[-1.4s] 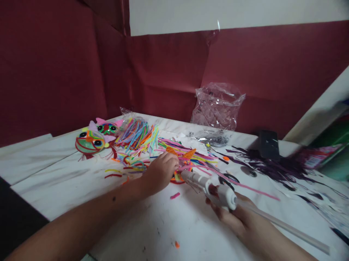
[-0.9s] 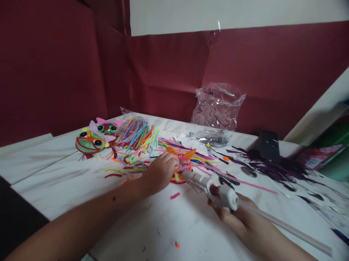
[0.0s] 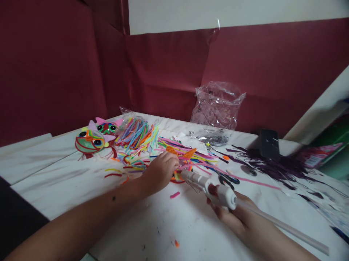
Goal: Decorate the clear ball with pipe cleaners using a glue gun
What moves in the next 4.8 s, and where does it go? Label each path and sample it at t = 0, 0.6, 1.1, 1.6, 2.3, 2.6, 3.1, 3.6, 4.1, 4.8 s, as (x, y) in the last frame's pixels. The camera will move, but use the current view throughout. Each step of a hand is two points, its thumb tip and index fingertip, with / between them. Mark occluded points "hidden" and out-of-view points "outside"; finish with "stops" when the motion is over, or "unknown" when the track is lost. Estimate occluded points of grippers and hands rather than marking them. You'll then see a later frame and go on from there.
white hot glue gun: (212, 189) (212, 189) (212, 187) (219, 185) (217, 185) (217, 185) (219, 184) stops
long pink pipe cleaner: (233, 177) (232, 183) (233, 181) (235, 180) (236, 175) (236, 181) (240, 183) (239, 181) (238, 180) (234, 176)
right hand: (216, 203)/(212, 208) (217, 203)/(212, 208) (217, 202)/(212, 208) (220, 199)/(215, 203) (219, 197)/(215, 203) (220, 197)/(214, 205) (220, 196)/(216, 204) stops

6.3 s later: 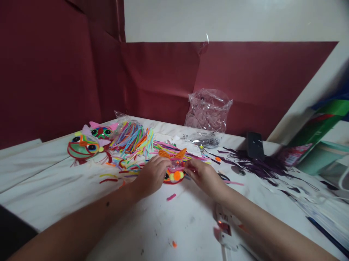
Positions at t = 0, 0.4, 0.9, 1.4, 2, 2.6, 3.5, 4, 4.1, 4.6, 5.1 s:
left hand: (165, 168)/(172, 167) (166, 169)/(173, 169) (166, 169)/(173, 170) (166, 171)/(177, 172) (166, 171)/(177, 174) (164, 170)/(176, 171) (169, 166)/(163, 155) (167, 171)/(164, 157) (167, 169)/(164, 158) (169, 167)/(167, 158) (173, 173)/(168, 161)
right hand: (186, 168)/(185, 170) (181, 168)/(184, 171) (182, 169)/(185, 172) (182, 170)/(185, 172) (186, 169)/(188, 172) (180, 169)/(183, 166) (177, 171)/(180, 167) (177, 171)/(181, 167) (178, 171)/(181, 167) (180, 173)/(183, 169) unknown

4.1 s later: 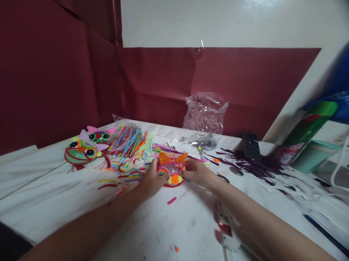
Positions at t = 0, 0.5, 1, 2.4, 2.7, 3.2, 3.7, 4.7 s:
clear ball decorated in pink with orange ears: (172, 171) (173, 172) (175, 174) (174, 176) (177, 178) (174, 177) stops
long pink pipe cleaner: hidden hidden hidden hidden hidden (240, 214) (207, 239) hidden
left hand: (167, 173)/(164, 161) (169, 170)/(166, 161) (173, 176)/(168, 164) (161, 168)/(157, 171) (164, 165)/(161, 168) (178, 186)/(168, 165) (173, 180)/(165, 161) (177, 184)/(168, 163)

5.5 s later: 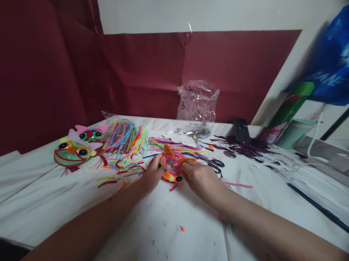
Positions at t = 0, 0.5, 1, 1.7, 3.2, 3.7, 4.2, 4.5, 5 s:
clear ball decorated in pink with orange ears: (173, 167) (172, 166) (174, 167) (176, 166) (178, 168) (177, 172) (176, 174) (176, 171) (175, 169)
right hand: (185, 171)/(185, 177) (186, 172)/(183, 178) (190, 169)/(195, 178) (188, 170)/(191, 174) (190, 172)/(195, 177) (192, 177)/(196, 182) (191, 181)/(195, 184) (194, 178)/(194, 179) (193, 179)/(189, 182)

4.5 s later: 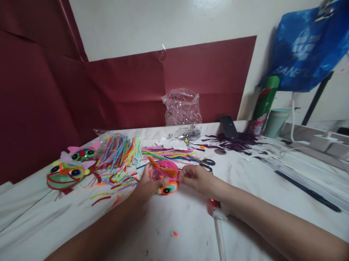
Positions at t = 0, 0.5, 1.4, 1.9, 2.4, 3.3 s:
clear ball decorated in pink with orange ears: (165, 177) (164, 175) (165, 175) (165, 173) (163, 170) (164, 174)
long pink pipe cleaner: hidden hidden (207, 214) (215, 222) (177, 216) (203, 216)
right hand: (182, 181)/(182, 183) (181, 182)/(177, 186) (179, 183)/(182, 187) (181, 183)/(185, 187) (171, 187)/(178, 195) (176, 180)/(181, 184)

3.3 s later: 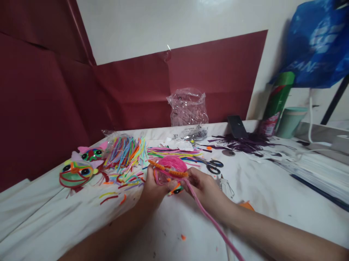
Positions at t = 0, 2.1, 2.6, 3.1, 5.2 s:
clear ball decorated in pink with orange ears: (170, 175) (164, 169) hidden hidden (172, 181)
long pink pipe cleaner: (212, 220) (123, 160) hidden hidden (161, 158)
black-handled scissors: (209, 164) (209, 164) (209, 164) (209, 164) (191, 180)
left hand: (176, 180)/(159, 158) (159, 167)/(155, 158) unknown
right hand: (183, 182)/(188, 186) (285, 142)/(282, 145) (279, 183)/(271, 184) (280, 173)/(274, 174) (204, 179)/(189, 174)

